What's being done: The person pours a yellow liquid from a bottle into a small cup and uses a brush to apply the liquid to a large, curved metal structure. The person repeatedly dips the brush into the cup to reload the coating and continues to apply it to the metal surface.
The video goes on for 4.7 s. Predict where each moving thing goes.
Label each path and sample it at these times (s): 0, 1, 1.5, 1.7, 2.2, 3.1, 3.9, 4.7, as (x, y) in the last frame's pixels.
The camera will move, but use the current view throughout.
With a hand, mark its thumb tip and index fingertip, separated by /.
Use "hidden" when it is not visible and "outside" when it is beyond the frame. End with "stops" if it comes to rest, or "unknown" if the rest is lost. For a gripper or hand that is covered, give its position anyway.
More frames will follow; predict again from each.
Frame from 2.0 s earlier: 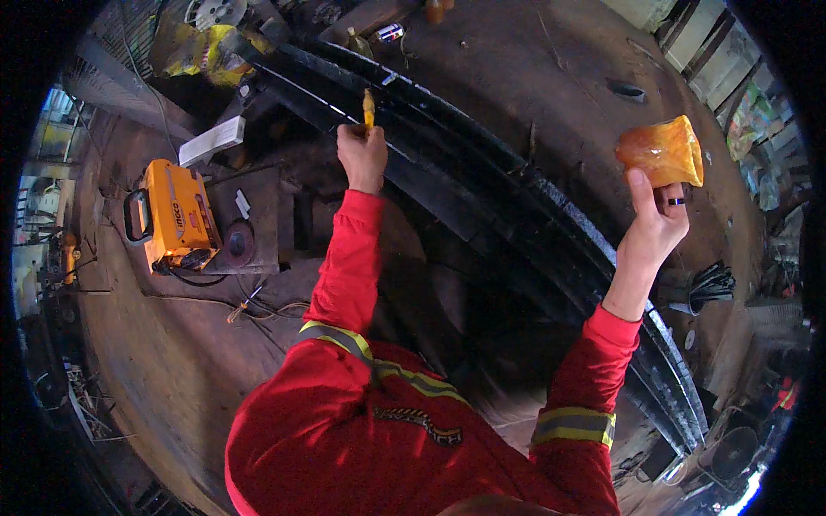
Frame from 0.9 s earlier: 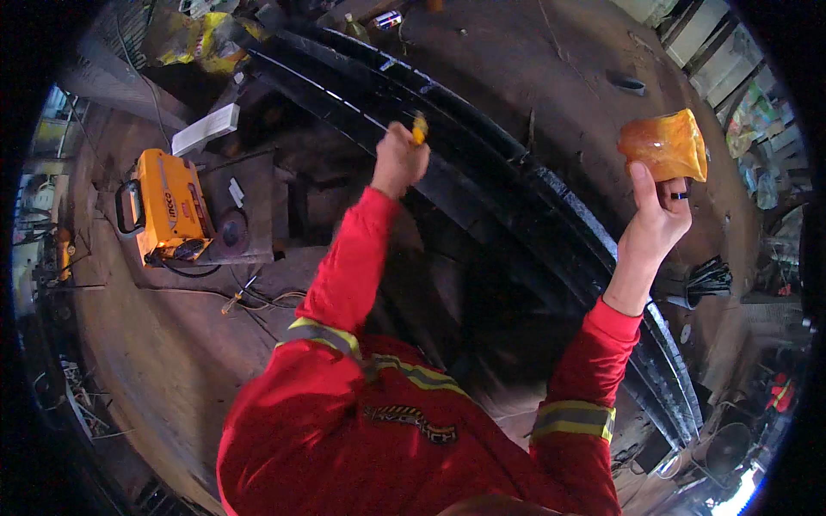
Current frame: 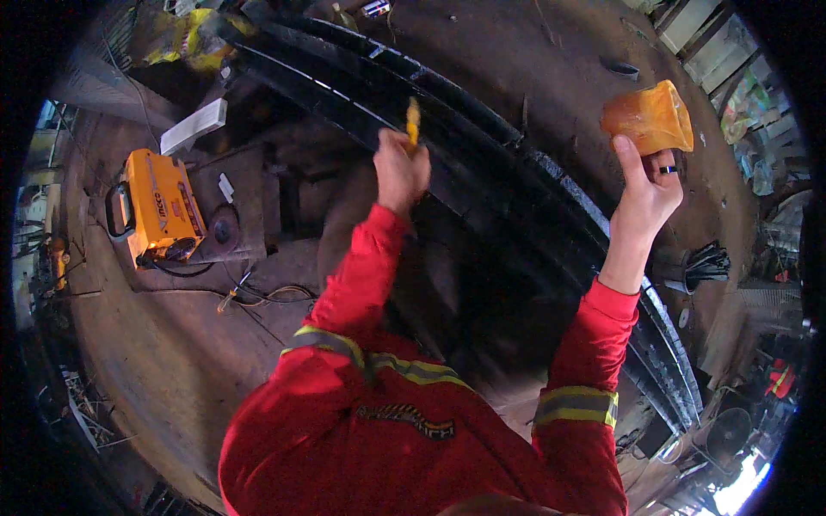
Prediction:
yellow-handled paintbrush: (413, 124) (471, 156) (455, 156) (458, 152) (457, 101) (546, 102) (467, 48) (457, 160)
small orange plastic cup: (649, 120) (650, 115) (651, 114) (644, 114) (598, 127) (568, 132) (608, 123) (636, 131)
left hand: (419, 146)/(402, 140) (471, 196)/(461, 180) (456, 181)/(439, 169) (467, 175)/(453, 165) (403, 128)/(403, 106) (519, 73)/(513, 73) (401, 35)/(405, 49) (468, 194)/(448, 176)
right hand: (617, 140)/(637, 124) (619, 130)/(638, 119) (622, 130)/(641, 117) (614, 133)/(633, 118) (572, 157)/(602, 132) (554, 164)/(589, 137) (586, 147)/(611, 143) (611, 146)/(631, 142)

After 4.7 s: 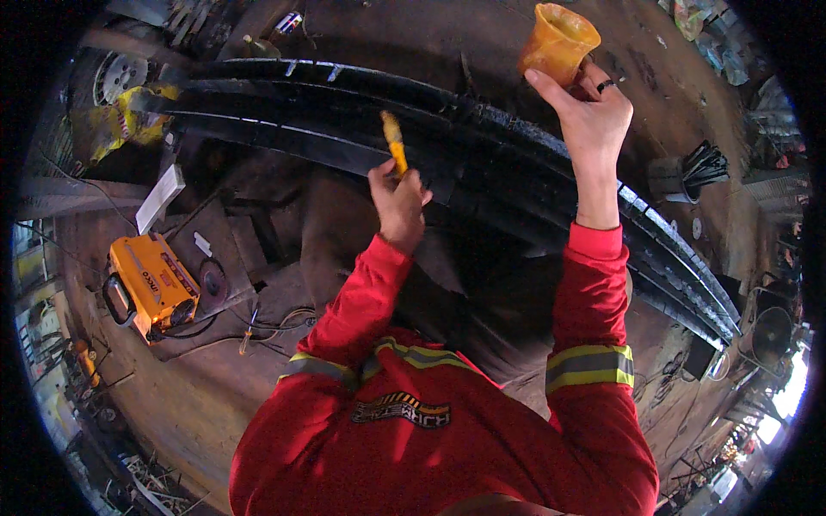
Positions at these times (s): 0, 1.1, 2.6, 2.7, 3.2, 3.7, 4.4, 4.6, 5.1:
yellow-handled paintbrush: (395, 143) (380, 120) (365, 99) (356, 103) (397, 113) (332, 103) (422, 115) (428, 120) (436, 133)
small orange plastic cup: (559, 45) (571, 68) (597, 107) (602, 111) hidden hidden hidden hidden hidden
left hand: (416, 172)/(392, 161) (355, 128)/(365, 116) (340, 98)/(344, 88) (332, 103)/(338, 94) (374, 115)/(378, 106) (309, 103)/(315, 94) (395, 113)/(399, 105) (403, 117)/(407, 109) (414, 130)/(420, 123)
right hand: (534, 72)/(560, 59) (559, 77)/(581, 65) (584, 103)/(606, 88) stops

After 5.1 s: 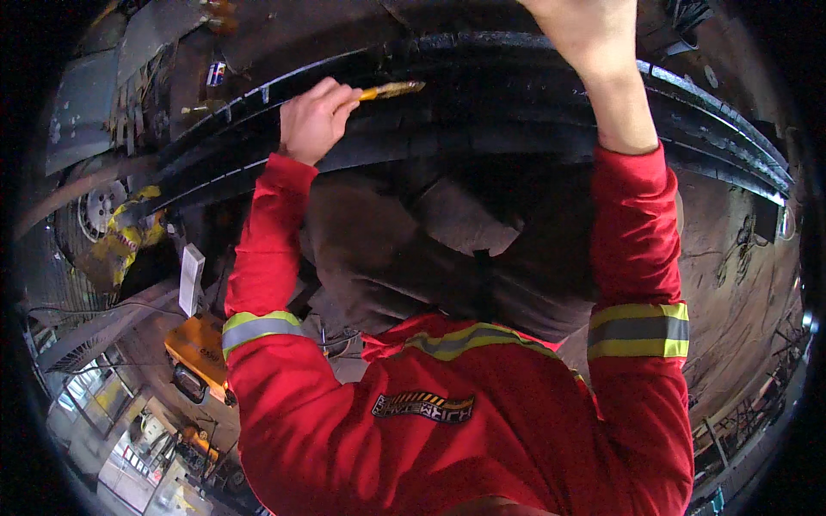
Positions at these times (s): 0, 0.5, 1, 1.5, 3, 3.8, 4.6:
yellow-handled paintbrush: (381, 92) (326, 91) (282, 119) (372, 96) (227, 146) (200, 159) (215, 145)
left hand: (358, 101)/(360, 92) (301, 109)/(298, 98) (262, 133)/(261, 122) (349, 109)/(348, 99) (225, 168)/(221, 171) (201, 178)/(195, 177) (222, 172)/(214, 165)

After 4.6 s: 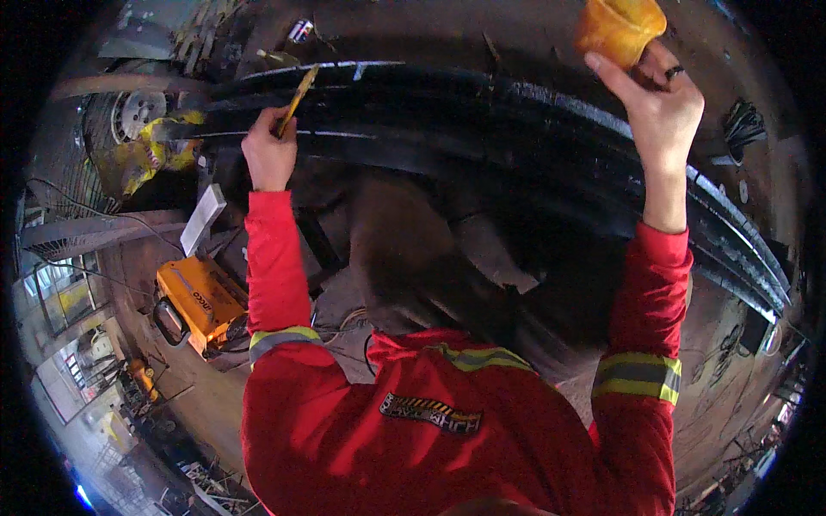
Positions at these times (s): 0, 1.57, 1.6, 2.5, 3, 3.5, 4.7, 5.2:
yellow-handled paintbrush: (299, 94) (287, 99) (280, 97) (410, 113) (501, 125) (499, 133) (424, 101) (390, 90)
small orange plastic cup: (619, 28) (629, 29) (628, 28) (620, 50) (623, 60) (618, 57) (614, 44) (623, 49)
left hand: (296, 123)/(291, 113) (273, 123)/(268, 114) (267, 122)/(262, 114) (397, 140)/(402, 125) (484, 149)/(485, 143) (485, 157)/(478, 155) (404, 99)/(401, 87) (366, 91)/(364, 80)
right hand: (594, 58)/(620, 33) (610, 59)/(634, 36) (609, 58)/(633, 35) (605, 52)/(626, 29) (616, 53)/(635, 27) (610, 57)/(629, 32) (603, 52)/(621, 27) (610, 47)/(627, 20)

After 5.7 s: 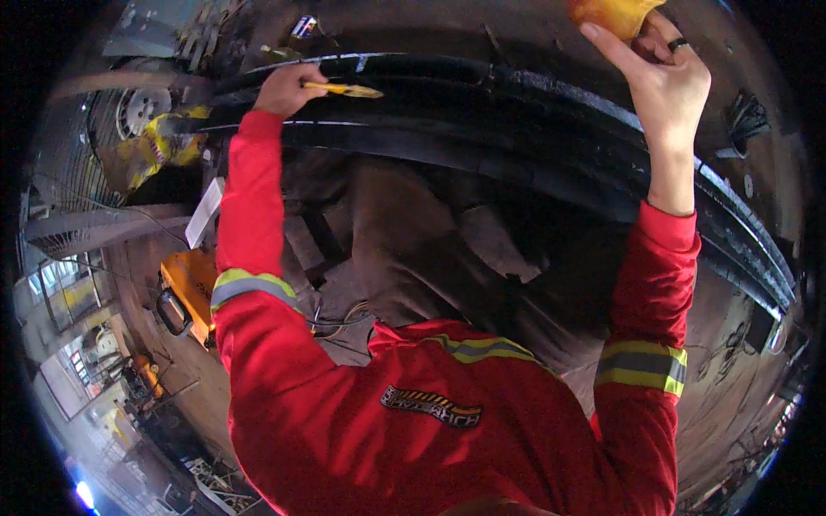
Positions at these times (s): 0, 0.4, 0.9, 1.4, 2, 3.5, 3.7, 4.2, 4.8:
yellow-handled paintbrush: (343, 89) (287, 97) (258, 75) outside (449, 1) outside (311, 33) (353, 81) (380, 75)
small orange plastic cup: (613, 15) outside (593, 2) (497, 39) (506, 40) hidden outside outside (614, 31)
left hand: (323, 91)/(319, 81) (267, 101)/(264, 91) (239, 86)/(232, 81) (351, 10)/outside outside outside (284, 37)/(294, 31) (324, 85)/(334, 77) (347, 76)/(364, 72)
right hand: (596, 31)/(618, 6) (597, 24)/(621, 3) (570, 47)/(601, 15) (511, 82)/(532, 17) (520, 73)/(534, 27) unknown

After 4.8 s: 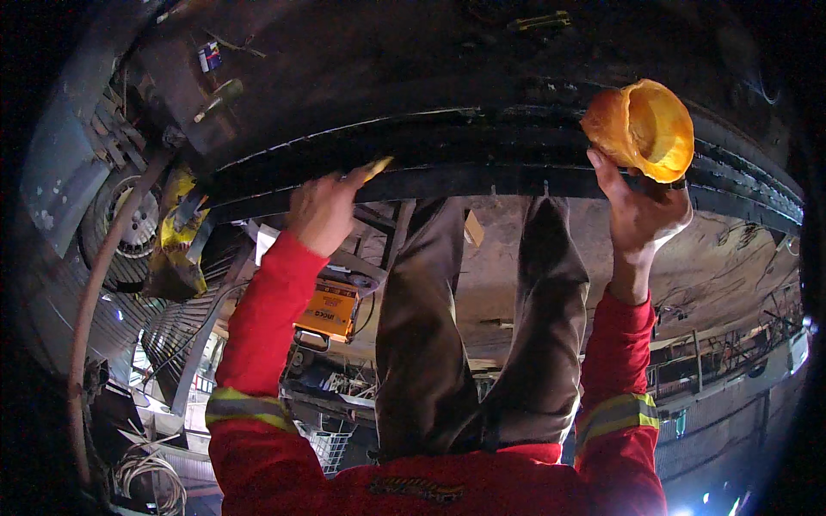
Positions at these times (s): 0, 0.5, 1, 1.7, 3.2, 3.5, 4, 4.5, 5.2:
yellow-handled paintbrush: (372, 169) (440, 159) (419, 163) (478, 164) (537, 306) (440, 506) hidden hidden hidden
small orange plastic cup: (639, 129) (668, 157) (672, 175) (669, 172) (575, 172) (606, 322) hidden hidden hidden
left hand: (348, 195)/(357, 178) (409, 176)/(422, 157) (388, 189)/(396, 169) (437, 191)/(457, 172) (471, 339)/(488, 295) outside/(300, 486) unknown
right hand: (594, 151)/(635, 132) (631, 173)/(663, 156) (640, 188)/(669, 173) (634, 183)/(666, 166) (575, 205)/(643, 147) (575, 358)/(679, 325) unknown

